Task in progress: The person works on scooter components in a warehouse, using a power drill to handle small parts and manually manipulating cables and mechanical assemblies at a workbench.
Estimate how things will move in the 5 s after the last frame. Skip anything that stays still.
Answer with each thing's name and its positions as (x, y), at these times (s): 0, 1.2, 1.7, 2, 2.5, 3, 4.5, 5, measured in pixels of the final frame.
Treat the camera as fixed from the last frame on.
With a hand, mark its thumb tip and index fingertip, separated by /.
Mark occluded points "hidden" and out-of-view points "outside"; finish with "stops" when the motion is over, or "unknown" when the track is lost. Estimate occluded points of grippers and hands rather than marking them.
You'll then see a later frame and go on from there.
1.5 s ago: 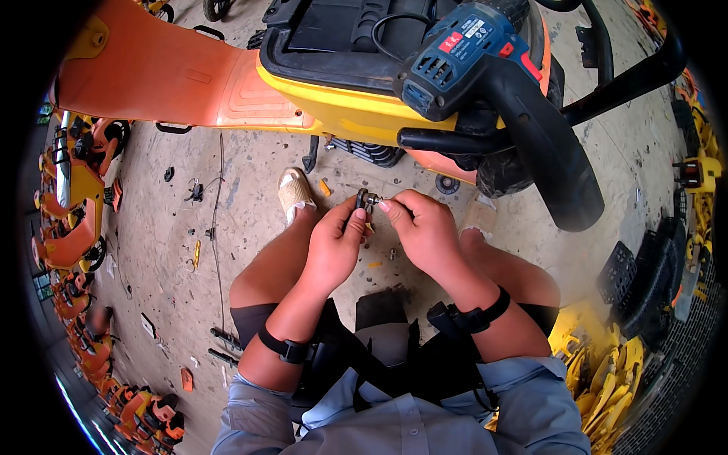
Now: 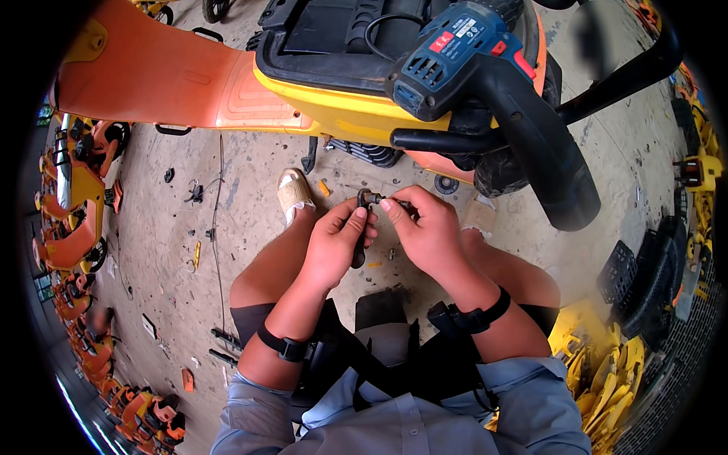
black metal crank arm: (361, 227) (359, 213) stops
left hand: (363, 210)/(374, 206) (364, 212)/(366, 196) (365, 213)/(365, 196) (366, 214)/(365, 194) stops
right hand: (387, 204)/(395, 203) (385, 208)/(393, 208) (388, 203)/(399, 221) (392, 197)/(395, 226) (393, 201)/(390, 217) (393, 203)/(390, 211) (400, 191)/(390, 210) (389, 206)/(387, 214)

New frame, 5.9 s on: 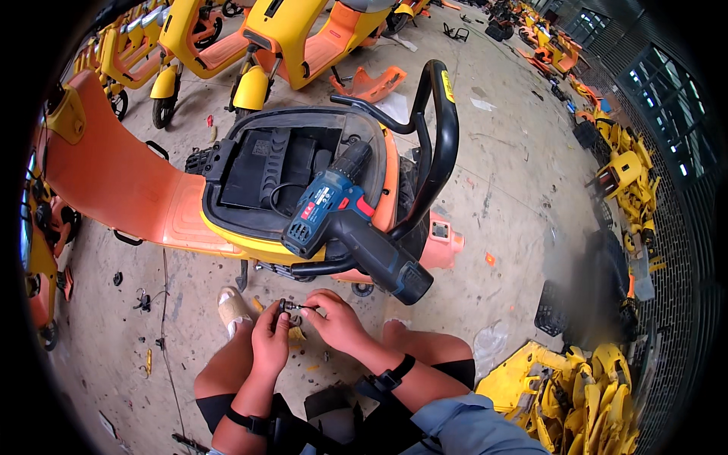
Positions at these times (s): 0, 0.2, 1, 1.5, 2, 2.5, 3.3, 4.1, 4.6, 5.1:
left hand: (285, 316)/(282, 303) (286, 318)/(284, 305) (290, 320)/(291, 310) (288, 321)/(288, 313) (291, 324)/(286, 314) (291, 320)/(289, 312) (295, 317)/(295, 308) (292, 316)/(294, 311) (293, 312)/(294, 311) (294, 305)/(300, 308)
right hand: (307, 310)/(310, 303) (308, 310)/(312, 308) (308, 319)/(313, 311) (302, 318)/(308, 315) (298, 319)/(306, 321) (298, 313)/(306, 317) (305, 314)/(307, 300) (304, 317)/(304, 310) (306, 316)/(312, 315) (306, 311)/(311, 310)

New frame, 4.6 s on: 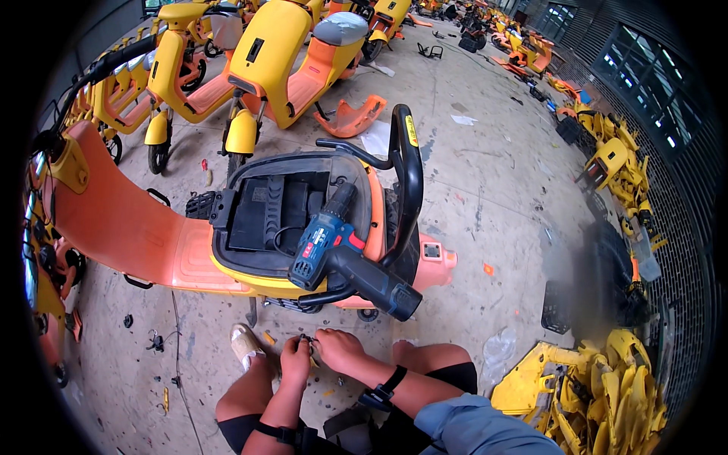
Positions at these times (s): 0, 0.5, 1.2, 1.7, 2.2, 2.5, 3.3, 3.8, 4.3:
left hand: (304, 340)/(305, 339) (304, 334)/(310, 336) (303, 331)/(309, 335) (304, 335)/(310, 339) (308, 339)/(316, 346) (309, 341)/(318, 348) (305, 331)/(308, 335) (305, 337)/(308, 338) (301, 344)/(304, 345)
right hand: (316, 343)/(321, 341) (315, 338)/(320, 336) (313, 336)/(317, 335) (316, 341)/(320, 341) (320, 346)/(325, 347) (322, 350)/(326, 347) (317, 334)/(320, 325) (314, 341)/(316, 336) (316, 349)/(321, 344)

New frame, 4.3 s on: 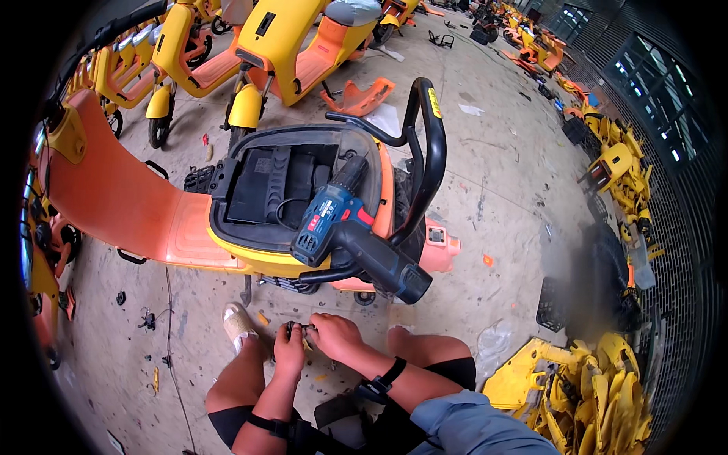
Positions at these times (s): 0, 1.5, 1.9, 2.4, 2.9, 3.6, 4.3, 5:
black metal crank arm: (289, 332) (298, 347) (301, 350) (301, 348) (297, 341) (294, 324) stops

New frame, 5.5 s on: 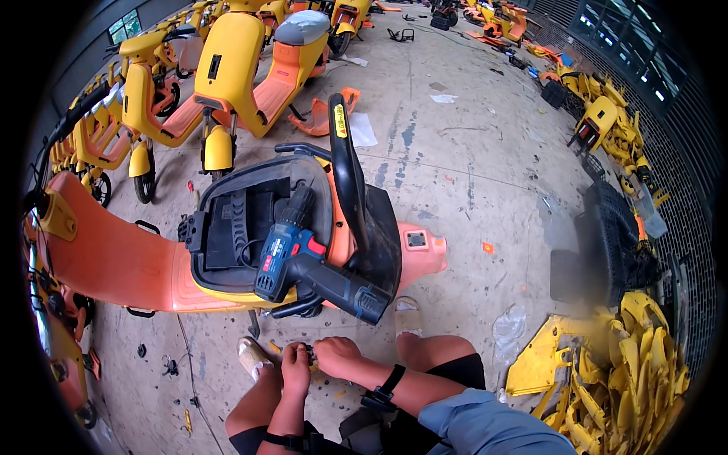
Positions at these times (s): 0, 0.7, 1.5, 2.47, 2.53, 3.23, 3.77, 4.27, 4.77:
left hand: (301, 347)/(305, 347) (302, 348)/(307, 348) (302, 347)/(306, 347) (302, 348)/(306, 347) (302, 348)/(306, 347) (298, 348)/(301, 347) (296, 345)/(299, 343) (303, 344)/(301, 339) (297, 347)/(291, 336)
right hand: (325, 357)/(324, 355) (324, 353)/(323, 349) (321, 355)/(323, 350) (325, 354)/(323, 348) (325, 354)/(323, 348) (316, 356)/(319, 349) (321, 351)/(321, 349) (320, 345)/(325, 343) (313, 343)/(309, 335)

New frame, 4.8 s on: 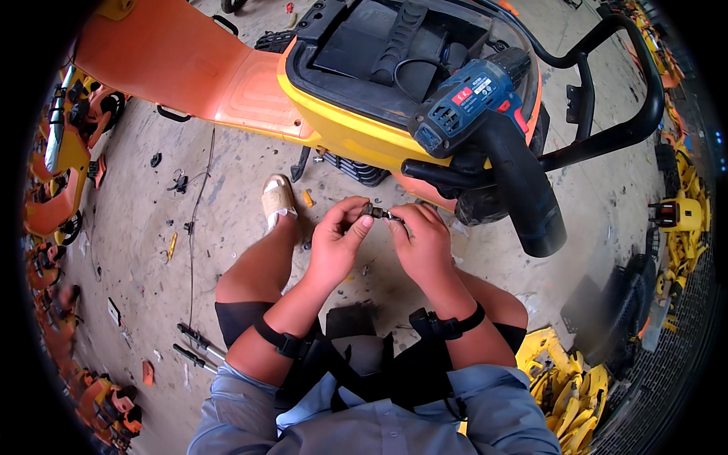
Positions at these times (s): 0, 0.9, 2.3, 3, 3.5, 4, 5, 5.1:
black metal crank arm: (365, 212) (356, 222) (350, 241) (355, 251) (351, 248) (352, 251) (358, 244) (360, 245)
metal crank puller tool: (386, 214) (382, 224) (370, 237) (385, 232) (382, 225) (379, 219) (381, 224) (382, 225)
left hand: (368, 219)/(365, 202) (359, 237)/(356, 207) (347, 232)/(357, 212) (333, 217)/(363, 213) (342, 219)/(361, 214) (351, 234)/(364, 223) (350, 223)/(365, 219) (353, 226)/(366, 222)
right hand: (391, 223)/(394, 212) (382, 230)/(385, 225) (378, 250)/(389, 246) (394, 243)/(402, 238) (387, 231)/(394, 224) (387, 224)/(394, 221) (389, 232)/(397, 228) (391, 233)/(398, 229)

